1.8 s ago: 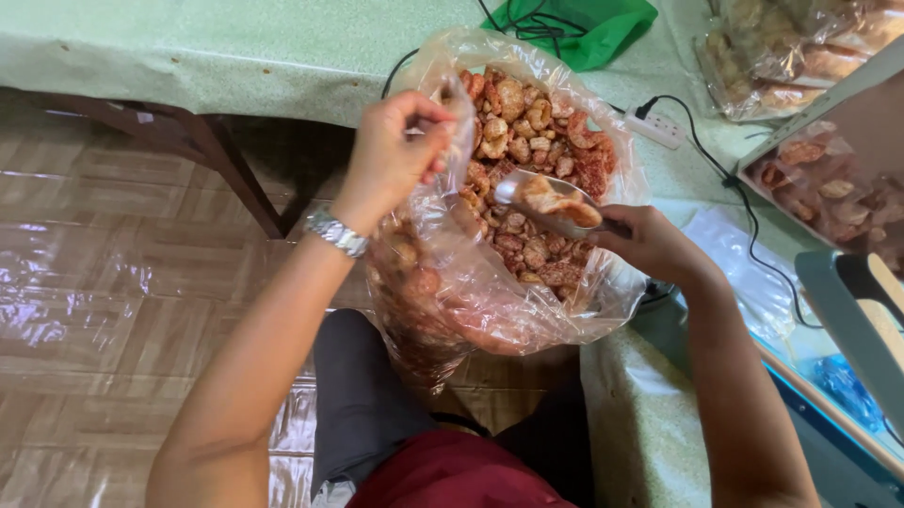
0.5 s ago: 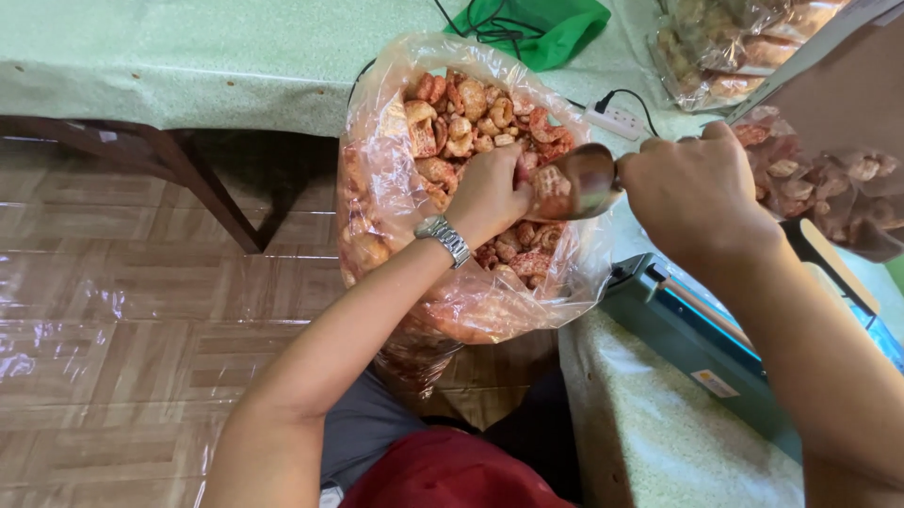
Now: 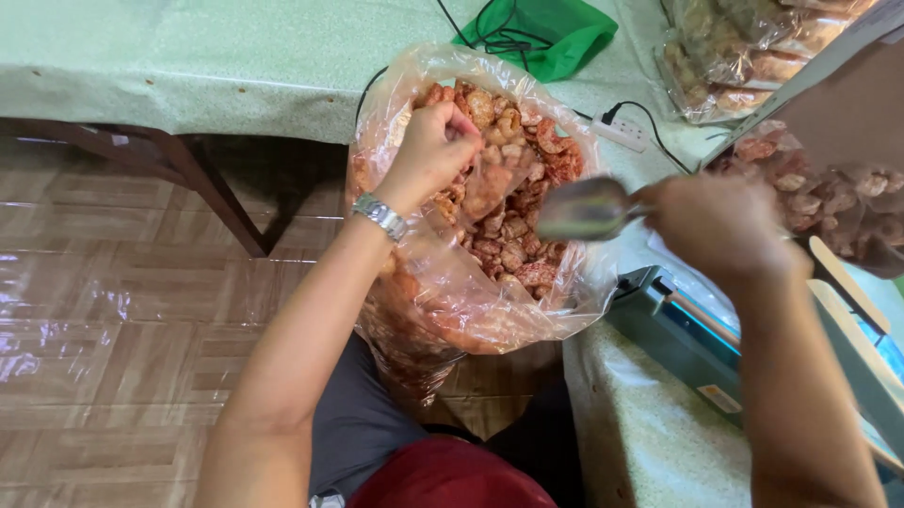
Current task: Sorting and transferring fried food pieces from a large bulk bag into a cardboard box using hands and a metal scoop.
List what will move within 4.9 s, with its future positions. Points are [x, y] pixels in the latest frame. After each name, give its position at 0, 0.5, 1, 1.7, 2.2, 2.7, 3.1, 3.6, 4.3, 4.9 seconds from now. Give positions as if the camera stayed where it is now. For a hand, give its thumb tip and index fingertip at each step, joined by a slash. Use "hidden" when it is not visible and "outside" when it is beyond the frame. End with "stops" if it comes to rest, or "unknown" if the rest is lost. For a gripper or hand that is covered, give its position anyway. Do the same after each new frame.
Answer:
metal scoop: [586, 210] [507, 235] stops
small clear plastic bag: [492, 176] [510, 175] [502, 147] [470, 144] [494, 155] [509, 171] [504, 167] [517, 174] [515, 170] [523, 192]
left hand: [480, 143]/[475, 141] [507, 137]/[504, 134] [512, 231]/[516, 188] [480, 217]/[455, 142] [479, 220]/[457, 142] [471, 205]/[476, 137] [468, 189]/[478, 122] [476, 205]/[481, 132] [508, 221]/[515, 180] [542, 257]/[544, 175]
right hand: [658, 204]/[655, 220] [531, 187]/[531, 167] [533, 104]/[532, 90] [485, 186]/[491, 169] [580, 150]/[589, 120] [576, 168]/[575, 144] [531, 165]/[540, 142] [539, 160]/[541, 131] [568, 122]/[542, 148] [525, 177]/[524, 165]

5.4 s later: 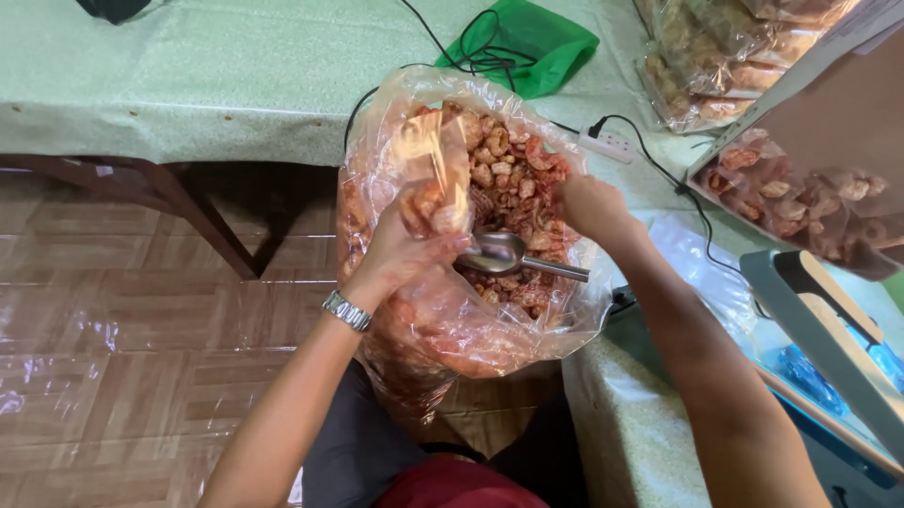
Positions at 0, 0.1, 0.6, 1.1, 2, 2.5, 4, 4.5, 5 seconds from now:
small clear plastic bag: [436, 181] [437, 181] [460, 190] [468, 194] [500, 222] [552, 228] [832, 217] [875, 218] [875, 218]
curled fried pork rind piece: hidden hidden [552, 218] [544, 211] [542, 182] hidden hidden hidden hidden
left hand: [469, 247]/[442, 193] [470, 248]/[443, 202] [487, 258]/[467, 198] [493, 256]/[473, 201] [515, 273]/[503, 207] [572, 273]/[563, 188] [514, 222]/[513, 193] [650, 276]/[677, 269] [643, 258]/[655, 270]
right hand: [551, 212]/[560, 210] [539, 228]/[568, 218] [555, 218]/[571, 216] [553, 212]/[557, 206] [533, 204]/[520, 199] [573, 229]/[567, 213] [813, 205]/[805, 195] [897, 507]/[837, 426] [642, 469]/[625, 454]

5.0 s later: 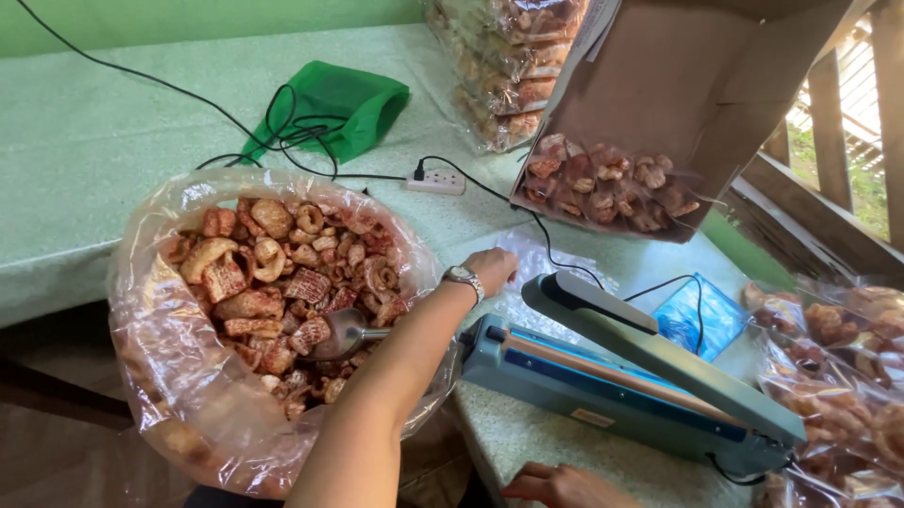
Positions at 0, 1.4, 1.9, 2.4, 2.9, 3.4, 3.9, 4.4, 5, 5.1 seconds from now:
metal scoop: [339, 334] [303, 315] [317, 357] [305, 350] [294, 334] [309, 302] [321, 313] [312, 303] [325, 295] [338, 280]
small clear plastic bag: [525, 268] [6, 403] [5, 388] outside [3, 358] [73, 335] [119, 321] [200, 313] [224, 317] [246, 309]
left hand: [494, 276]/[508, 283] outside [5, 408]/[4, 381] [39, 385]/[23, 385] [25, 367]/[24, 350] [87, 352]/[73, 347] [112, 320]/[106, 317] [197, 308]/[202, 298] [227, 310]/[224, 303] [250, 305]/[246, 310]
right hand: outside/[501, 499] [361, 298]/[355, 293] [366, 335]/[353, 333] [350, 340]/[344, 337] [346, 336]/[332, 322] [368, 306]/[360, 291] [383, 321]/[373, 301] [380, 317]/[372, 296] [398, 307]/[389, 289] [404, 301]/[399, 278]

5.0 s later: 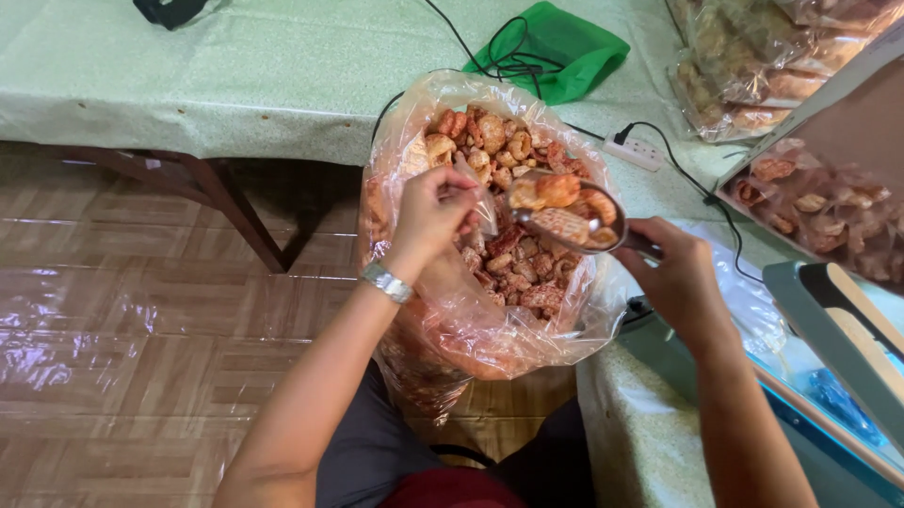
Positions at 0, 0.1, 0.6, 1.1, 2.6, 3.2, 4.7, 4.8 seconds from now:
metal scoop: [569, 213] [593, 203] [575, 217] [584, 212] [598, 184] [641, 190] [516, 272] [516, 272]
small clear plastic bag: [473, 202] [493, 202] [476, 177] [528, 222] [536, 203] [509, 198] [530, 191] [541, 191]
left hand: [474, 198]/[473, 191] [491, 201]/[493, 203] [524, 210]/[525, 208] [527, 211]/[527, 209] [533, 187]/[528, 185] [505, 165]/[508, 164] [511, 244]/[551, 217] [514, 250]/[552, 232]
right hand: [617, 249]/[618, 230] [633, 244]/[635, 222] [626, 239]/[626, 226] [648, 222]/[645, 225] [679, 170]/[669, 195] [724, 185]/[736, 206] [596, 147]/[585, 175] [592, 169]/[572, 170]

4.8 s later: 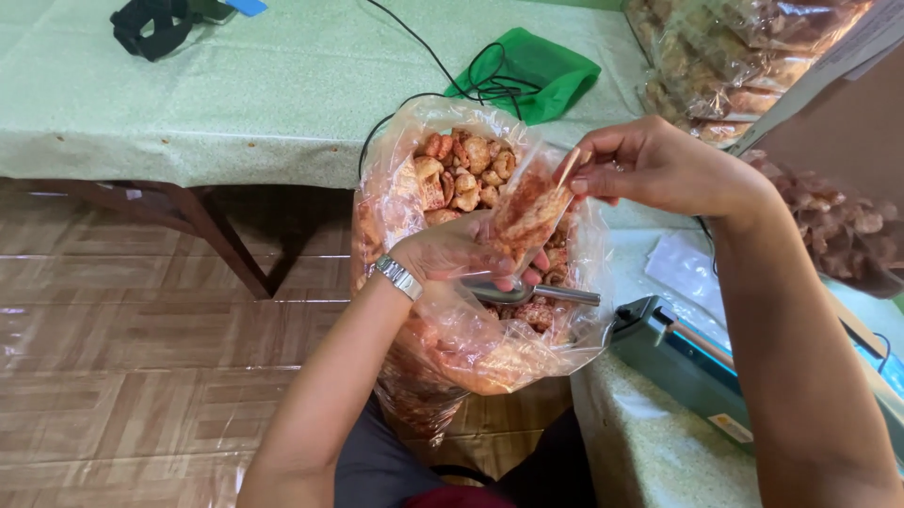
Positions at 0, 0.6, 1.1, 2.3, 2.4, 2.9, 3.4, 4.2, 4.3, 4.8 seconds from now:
small clear plastic bag: [531, 209] [545, 187] [537, 206] [499, 177] [511, 194] [532, 209] [554, 231] [851, 146] [879, 126] [786, 179]
small fried pork rind piece: hidden hidden hidden hidden [561, 222] [572, 185] hidden hidden hidden hidden
left hand: [508, 266]/[542, 247] [537, 251]/[536, 184] [551, 256]/[531, 184] [503, 246]/[519, 198] [506, 255]/[513, 194] [540, 253]/[519, 187] [568, 290]/[575, 234] [488, 239]/[505, 218] [442, 231]/[460, 216] [492, 216]/[486, 197]
right hand: [578, 187]/[559, 188] [620, 163]/[617, 111] [583, 191]/[577, 187] [543, 245]/[552, 228] [544, 235]/[561, 218] [580, 198]/[577, 173] [604, 225]/[562, 185] outside outside [785, 203]/[778, 169]

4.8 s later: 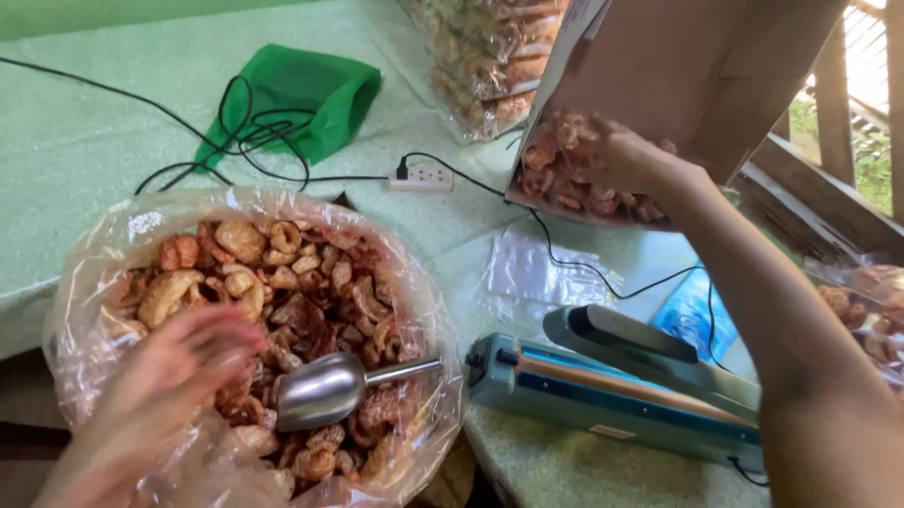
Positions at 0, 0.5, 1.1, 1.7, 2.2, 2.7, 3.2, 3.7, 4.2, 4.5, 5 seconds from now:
metal scoop: [328, 389] [328, 389] [328, 389] [330, 374] [304, 359] [332, 387] [329, 398] [332, 384] [289, 335] [296, 346] [339, 337]
small clear plastic bag: hidden [541, 261] [524, 265] [209, 291] outside outside outside outside outside [19, 485] [148, 361]
left hand: [245, 356]/[248, 314] [501, 282]/[514, 283] [489, 253]/[497, 251] [107, 323]/[129, 277] outside outside outside outside outside [57, 435]/[52, 429] [215, 352]/[206, 352]
right hand: [584, 178]/[568, 142] outside outside [393, 367]/[401, 360] [329, 362]/[320, 338] [367, 357]/[352, 350] [357, 387]/[354, 385] [372, 367]/[369, 370] [360, 342]/[352, 341] [373, 353]/[382, 356] [417, 354]/[417, 352]

